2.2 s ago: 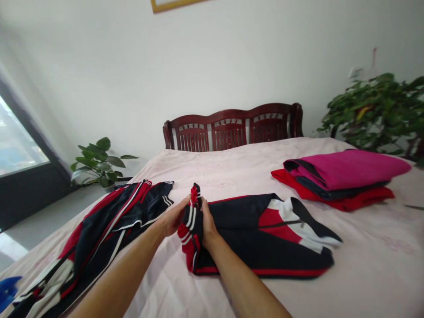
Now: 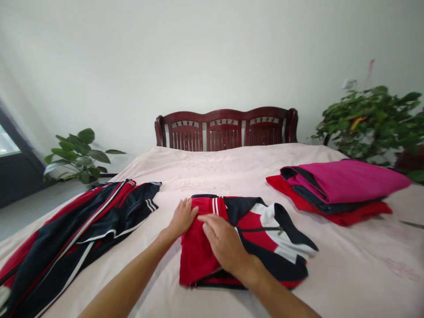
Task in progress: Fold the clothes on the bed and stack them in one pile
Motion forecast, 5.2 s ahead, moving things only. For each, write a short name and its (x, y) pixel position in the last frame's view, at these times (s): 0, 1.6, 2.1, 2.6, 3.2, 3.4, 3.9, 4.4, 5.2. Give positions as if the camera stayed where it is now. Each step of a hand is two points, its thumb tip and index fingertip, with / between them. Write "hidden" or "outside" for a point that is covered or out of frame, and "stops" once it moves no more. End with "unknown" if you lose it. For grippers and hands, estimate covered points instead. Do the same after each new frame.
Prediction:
left hand: (198, 212)/(196, 204) (195, 196)/(193, 196) unknown
right hand: (202, 226)/(194, 224) (175, 290)/(177, 288) (206, 219)/(209, 208) (255, 210)/(255, 201) (307, 242)/(296, 237) (311, 242)/(306, 244) (308, 246)/(305, 248) (286, 230)/(289, 231) (272, 203)/(270, 198)

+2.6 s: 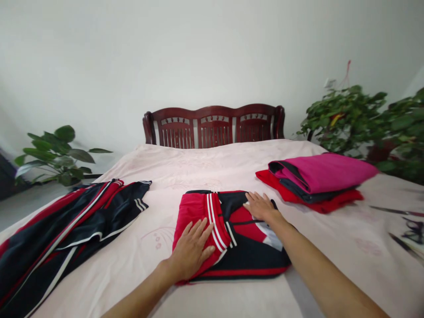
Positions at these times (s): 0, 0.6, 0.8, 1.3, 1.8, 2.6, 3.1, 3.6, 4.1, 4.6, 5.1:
navy track jacket with red back: (230, 234) (232, 235) (232, 234) (231, 234) (230, 234) (228, 233) (218, 223) (220, 224) (221, 225) (218, 223) (224, 219)
left hand: (214, 248)/(216, 226) (212, 247)/(215, 227) (211, 247)/(215, 227) (211, 247)/(214, 227) (211, 247)/(216, 228) (188, 204)/(188, 207) (189, 209)/(186, 199) (213, 210)/(213, 202) (218, 217)/(222, 211) (171, 212)/(167, 208) (194, 203)/(194, 197)
right hand: (245, 203)/(245, 194) (292, 229)/(283, 226) (295, 229)/(291, 232) (293, 233)/(291, 236) (273, 220)/(277, 221) (261, 195)/(259, 191) (238, 189)/(238, 180) (232, 193)/(228, 184) (230, 191)/(231, 185) (217, 196)/(214, 194) (197, 200)/(195, 198)

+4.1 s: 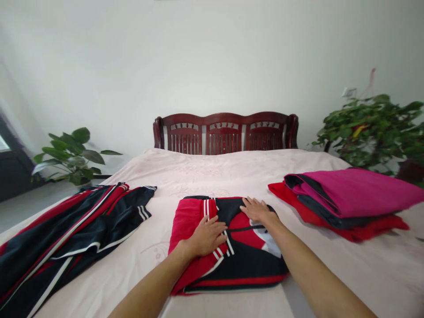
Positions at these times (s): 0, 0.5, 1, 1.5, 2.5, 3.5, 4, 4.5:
navy track jacket with red back: (229, 244) (226, 242) (236, 241) (267, 232) hidden (311, 171) (335, 177) (356, 183)
left hand: (227, 236)/(231, 228) (175, 225)/(170, 219) (202, 218)/(201, 210) (285, 241)/(277, 222) (236, 279)/(244, 270) (207, 243)/(210, 240) (209, 244)/(212, 242) (209, 244)/(213, 243)
right hand: (240, 204)/(240, 197) (226, 210)/(222, 206) (205, 214)/(201, 210) (280, 212)/(264, 218) unknown

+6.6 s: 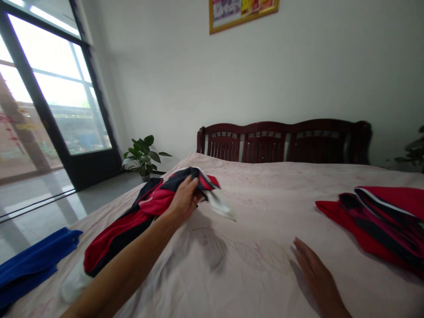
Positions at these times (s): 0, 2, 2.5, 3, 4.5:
red track jacket with navy sleeves and blue badge: (169, 196) (238, 238) (234, 236) (231, 238) (243, 218)
left hand: (199, 177)/(199, 173) (198, 162)/(193, 157) (206, 201)/(204, 191) (194, 200)/(189, 196) (198, 186)/(205, 183)
right hand: (298, 251)/(295, 240) (312, 231)/(315, 239) unknown

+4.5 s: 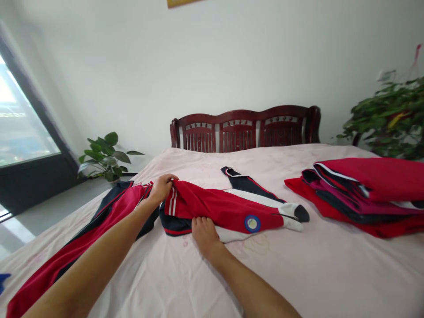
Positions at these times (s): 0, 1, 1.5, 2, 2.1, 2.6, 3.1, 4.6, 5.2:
red track jacket with navy sleeves and blue badge: (222, 210) (218, 226) (222, 228) (223, 234) (225, 233) (225, 214) (225, 219) (229, 230) (227, 231)
left hand: (170, 185)/(178, 180) (155, 236)/(160, 236) (161, 233)/(163, 229) unknown
right hand: (197, 228)/(193, 223) (305, 223)/(303, 215) unknown

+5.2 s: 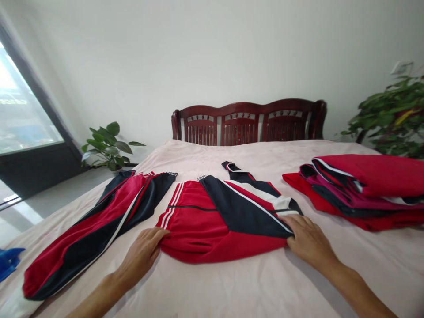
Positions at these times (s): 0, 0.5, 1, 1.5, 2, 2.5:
left hand: (159, 244)/(169, 239) (156, 237)/(151, 226) (153, 233)/(153, 226) (146, 238)/(151, 236) (168, 257)/(175, 262) (170, 273)/(177, 264)
right hand: (295, 234)/(278, 219) (202, 259)/(202, 260) (199, 257)/(197, 258) (194, 267)/(193, 271) (190, 288)/(191, 285) (256, 210)/(257, 204)

